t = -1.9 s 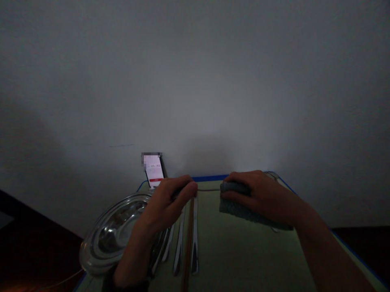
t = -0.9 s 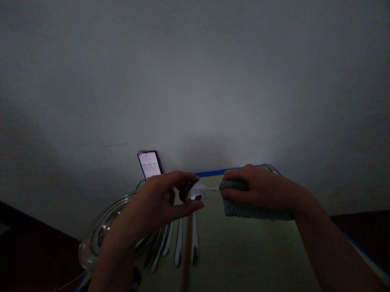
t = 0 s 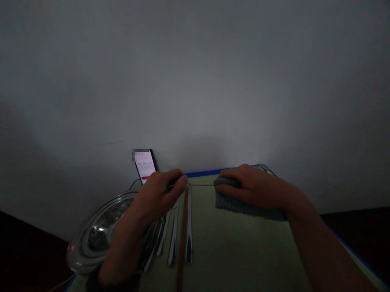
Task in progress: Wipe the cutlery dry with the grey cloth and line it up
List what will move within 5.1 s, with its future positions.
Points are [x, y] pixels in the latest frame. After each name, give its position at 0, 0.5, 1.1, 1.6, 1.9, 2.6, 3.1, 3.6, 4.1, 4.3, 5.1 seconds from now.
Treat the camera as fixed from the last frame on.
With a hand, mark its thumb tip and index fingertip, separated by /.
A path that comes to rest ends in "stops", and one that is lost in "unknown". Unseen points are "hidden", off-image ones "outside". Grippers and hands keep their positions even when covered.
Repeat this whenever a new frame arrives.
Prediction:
grey cloth: [241, 203] [231, 208] [224, 203] [229, 205] [237, 204] [233, 205] [237, 204] [233, 205] [235, 202] [226, 208] [233, 206]
steel fork: [205, 186] [201, 187] [195, 185] [200, 186] [203, 187] [202, 186] [202, 186] [200, 187] [202, 187] [202, 187] [200, 184]
left hand: [187, 178]/[182, 193] [197, 184]/[192, 196] [197, 184]/[194, 191] [198, 183]/[196, 193] [193, 186]/[191, 184] [194, 191]/[200, 188] [188, 187]/[190, 184] [198, 191]/[201, 189] [191, 175]/[191, 197] [204, 176]/[200, 199] [201, 194]/[210, 176]
right hand: [218, 190]/[220, 192] [209, 199]/[205, 191] [208, 189]/[203, 189] [211, 192]/[213, 195] [219, 192]/[215, 189] [214, 195]/[211, 193] [218, 192]/[213, 187] [214, 196]/[210, 194] [216, 189]/[217, 191] [211, 194]/[214, 196] [211, 188]/[212, 193]

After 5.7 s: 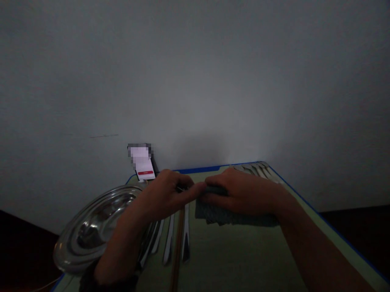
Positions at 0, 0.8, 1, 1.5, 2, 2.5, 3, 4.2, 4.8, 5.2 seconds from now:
grey cloth: [225, 212] [226, 214] [226, 211] [228, 209] [235, 198] [236, 202] [229, 205] [240, 196] [239, 190] [223, 199]
steel fork: hidden hidden [190, 194] [196, 194] [198, 187] [197, 189] [196, 190] [199, 184] [194, 175] [198, 180]
left hand: [199, 188]/[188, 203] [203, 190]/[190, 213] [201, 195]/[192, 205] [193, 179]/[189, 209] [187, 193]/[189, 193] [188, 196]/[188, 196] [189, 194]/[186, 203] [189, 187]/[179, 189] [181, 173]/[176, 184] [193, 177]/[185, 189]
right hand: [202, 200]/[207, 201] [203, 202]/[207, 206] [204, 201]/[213, 204] [206, 197]/[214, 201] [212, 190]/[215, 190] [211, 192]/[216, 193] [206, 193]/[212, 197] [216, 185]/[221, 190] [217, 178]/[219, 184] [202, 185]/[205, 188]

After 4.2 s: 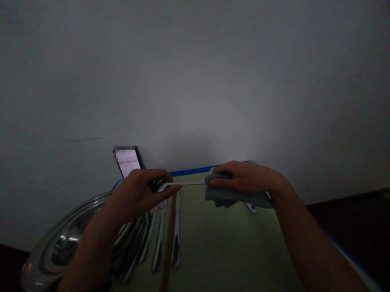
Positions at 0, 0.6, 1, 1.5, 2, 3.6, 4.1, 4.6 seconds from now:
grey cloth: [233, 195] [232, 188] [216, 198] [211, 207] [211, 207] [211, 207] [211, 207] [207, 214]
steel fork: [192, 183] [187, 175] [191, 180] [177, 167] [225, 166] [243, 174] [242, 178] [240, 179]
left hand: [182, 187]/[172, 190] [173, 174]/[168, 185] [186, 178]/[178, 190] [163, 165]/[158, 178] [197, 180]/[191, 171] [202, 205]/[200, 205] [163, 180]/[167, 176] [179, 205]/[178, 198]
right hand: [209, 184]/[215, 189] [210, 177]/[212, 183] [195, 185]/[198, 188] [213, 176]/[217, 180] [227, 168]/[223, 171] [240, 175]/[243, 171] [238, 172]/[238, 171] [211, 212]/[205, 199]

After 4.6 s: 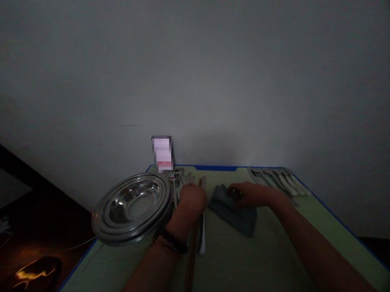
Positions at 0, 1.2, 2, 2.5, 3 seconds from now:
grey cloth: [233, 210] [235, 208] [236, 206] [264, 150] [248, 152]
small square-tipped steel spoon: hidden [189, 176] [204, 168] [219, 160] [225, 160]
left hand: [205, 195]/[203, 189] [199, 187]/[194, 182] unknown
right hand: [237, 209]/[229, 196] [237, 206]/[229, 194] [239, 198]/[230, 191] [265, 148]/[253, 145] [258, 137]/[235, 140]

